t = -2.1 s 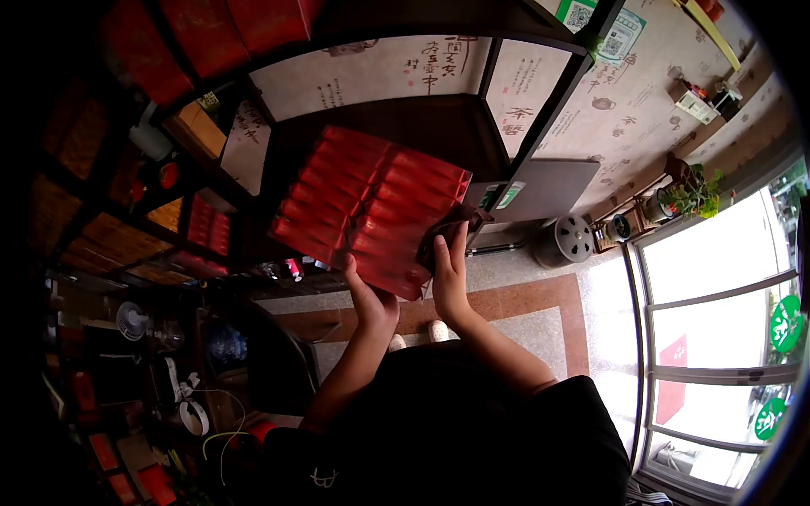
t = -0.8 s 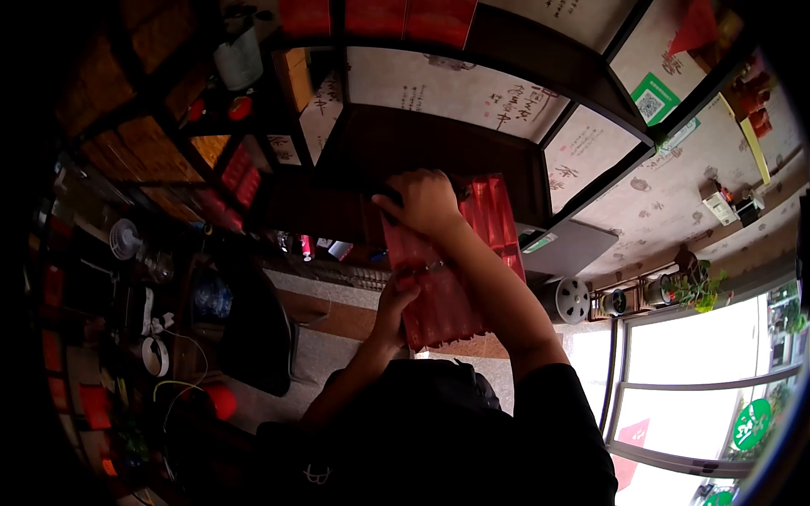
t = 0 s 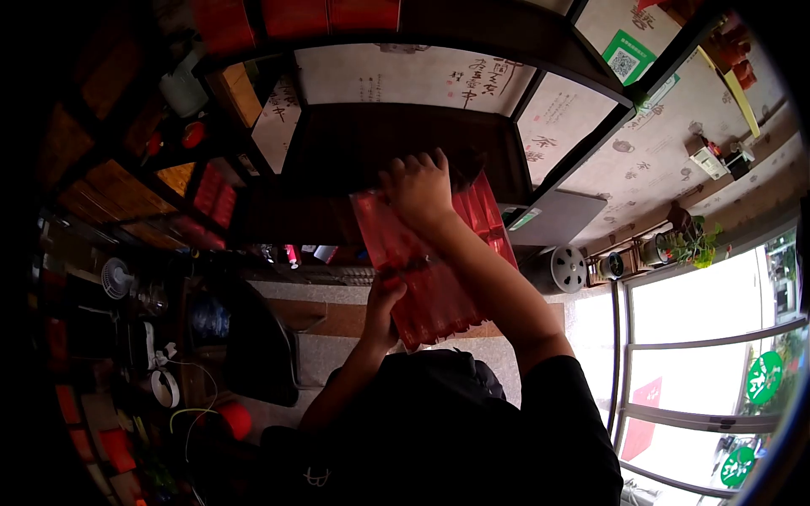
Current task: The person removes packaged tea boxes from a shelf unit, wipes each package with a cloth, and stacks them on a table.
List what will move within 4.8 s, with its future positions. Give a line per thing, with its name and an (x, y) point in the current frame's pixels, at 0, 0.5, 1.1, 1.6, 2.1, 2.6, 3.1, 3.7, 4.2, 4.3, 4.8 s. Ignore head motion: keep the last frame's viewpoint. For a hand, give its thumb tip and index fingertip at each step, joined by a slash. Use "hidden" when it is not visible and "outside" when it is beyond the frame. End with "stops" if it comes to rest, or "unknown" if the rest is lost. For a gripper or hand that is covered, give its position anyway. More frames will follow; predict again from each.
clear box of red tea packets: (434, 257) (436, 257) (433, 249) (430, 249) (423, 236) (425, 229) (422, 231) (423, 225) (425, 225) (424, 228) (400, 230)
dark brown cloth: (449, 173) (441, 168) (453, 238) (377, 215) (387, 249) (397, 234) (426, 244) (432, 256) (428, 250) (428, 248) (422, 259)
left hand: (404, 285)/(406, 261) (404, 284)/(404, 259) (384, 273)/(406, 259) (326, 283)/(389, 266) (317, 281)/(376, 264) (328, 264)/(380, 244) (369, 268)/(387, 252) (395, 268)/(388, 248) (395, 269)/(382, 242) (395, 273)/(381, 246) (373, 292)/(358, 256)
right hand: (384, 176)/(398, 170) (407, 162)/(424, 164) (439, 279)/(426, 243) (357, 254)/(352, 237) (388, 330)/(387, 321) (396, 264)/(377, 241) (424, 273)/(423, 231) (449, 274)/(466, 233) (401, 308)/(408, 254) (414, 290)/(419, 246) (418, 298)/(422, 260)

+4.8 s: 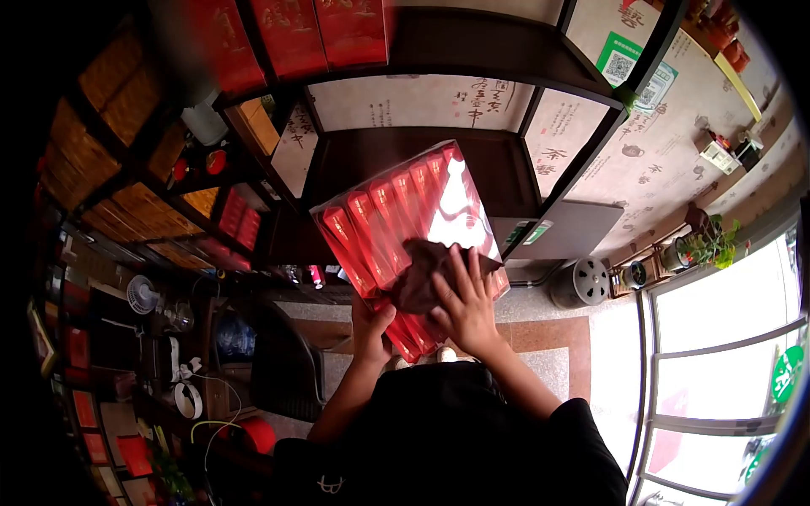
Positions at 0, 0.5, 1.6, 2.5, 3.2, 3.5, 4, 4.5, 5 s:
clear box of red tea packets: (411, 247) (407, 261) (424, 232) (432, 235) (428, 240) (426, 241) (428, 231) (416, 232) (417, 230)
dark brown cloth: (433, 273) (485, 218) (489, 264) (387, 244) (386, 256) (452, 185) (394, 268) (469, 234) (468, 232)
left hand: (386, 305)/(372, 272) (366, 314)/(359, 272) (355, 280)/(379, 247) (375, 282)/(397, 264) (369, 281)/(396, 268) (372, 275)/(398, 260) (339, 285)/(372, 260) (375, 273)/(387, 253) (372, 269)/(385, 251)
right hand: (430, 311)/(432, 274) (479, 238)/(475, 213) (489, 285)/(473, 278) (384, 277)/(371, 239) (405, 282)/(380, 254) (435, 187)/(438, 162) (364, 303)/(361, 286) (465, 254)/(460, 244) (471, 266)/(458, 249)

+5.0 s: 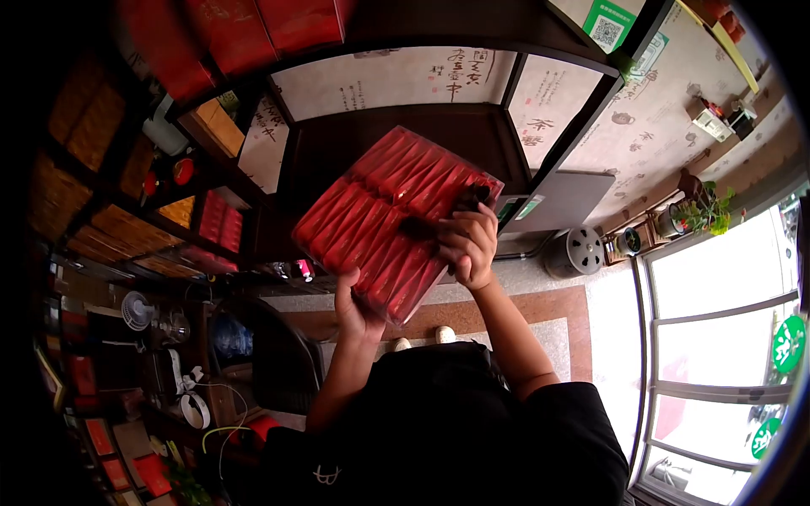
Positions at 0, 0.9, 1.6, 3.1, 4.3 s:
clear box of red tea packets: (397, 220) (429, 263) (389, 249) (378, 244) (386, 232)
dark brown cloth: (453, 218) (421, 247) (487, 209) (449, 216) (397, 354)
left hand: (353, 268)/(367, 244) (385, 353)/(379, 307) (351, 340)/(338, 295) (346, 334)/(347, 289) (344, 332)/(356, 292)
right hand: (459, 255)/(444, 236) (361, 306)/(374, 258) (485, 206)/(486, 215) (423, 247)/(424, 204) (389, 389)/(375, 369)

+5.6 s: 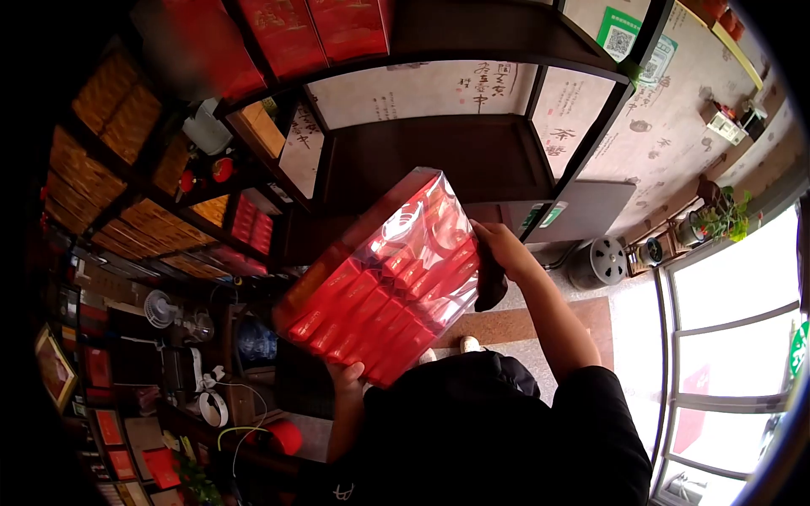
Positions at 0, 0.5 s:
clear box of red tea packets: (383, 278) (350, 296)
dark brown cloth: (489, 276) (452, 272)
left hand: (359, 366)/(333, 322) (317, 376)/(305, 334)
right hand: (471, 219)/(461, 237) (430, 214)/(408, 229)

